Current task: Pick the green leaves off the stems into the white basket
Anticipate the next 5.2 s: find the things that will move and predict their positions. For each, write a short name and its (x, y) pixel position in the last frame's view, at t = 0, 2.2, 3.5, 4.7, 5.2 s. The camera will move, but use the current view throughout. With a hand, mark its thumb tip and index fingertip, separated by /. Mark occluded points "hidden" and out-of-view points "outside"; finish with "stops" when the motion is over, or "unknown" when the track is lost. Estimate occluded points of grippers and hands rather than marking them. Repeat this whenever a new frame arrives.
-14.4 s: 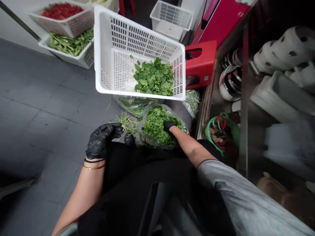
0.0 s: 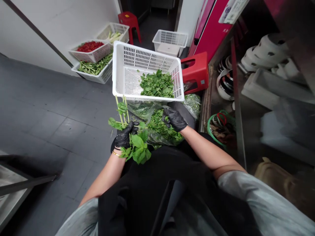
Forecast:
bunch of leafy green stems: (131, 133) (133, 140) (133, 142) (122, 143) (124, 130)
left hand: (133, 122)/(135, 123) (136, 136)/(136, 133) (137, 135)/(138, 136) (126, 129)/(132, 131) (126, 123)/(123, 122)
right hand: (160, 110)/(161, 115) (140, 117)/(142, 120) (144, 124)/(150, 126) (145, 144)/(146, 142) (155, 73)/(155, 74)

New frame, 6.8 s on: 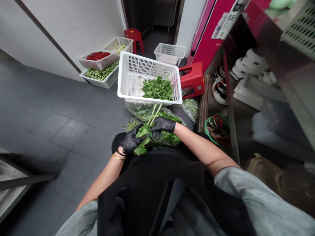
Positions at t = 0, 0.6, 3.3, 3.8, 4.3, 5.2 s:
bunch of leafy green stems: (145, 132) (148, 132) (132, 127) (141, 116) (142, 118) (138, 118)
left hand: (149, 139)/(146, 129) (146, 132)/(144, 132) (130, 121)/(134, 121) unknown

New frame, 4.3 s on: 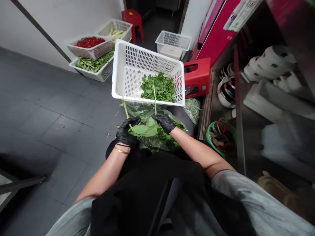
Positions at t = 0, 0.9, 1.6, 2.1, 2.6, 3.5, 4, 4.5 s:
bunch of leafy green stems: (141, 127) (136, 129) (138, 138) (141, 141) (140, 142) (144, 139) (104, 125) (135, 125)
left hand: (132, 120)/(134, 120) (134, 121)/(136, 122) (142, 137)/(141, 135) (149, 144)/(143, 137) (136, 137)/(137, 136) (146, 134)/(148, 130) (112, 121)/(106, 116) (137, 128)/(135, 125)
right hand: (149, 119)/(150, 121) (149, 133)/(148, 133) (149, 133)/(146, 131) (145, 138)/(146, 136) (164, 131)/(166, 133) (150, 147)/(155, 146) (159, 83)/(159, 81) (136, 135)/(137, 132)

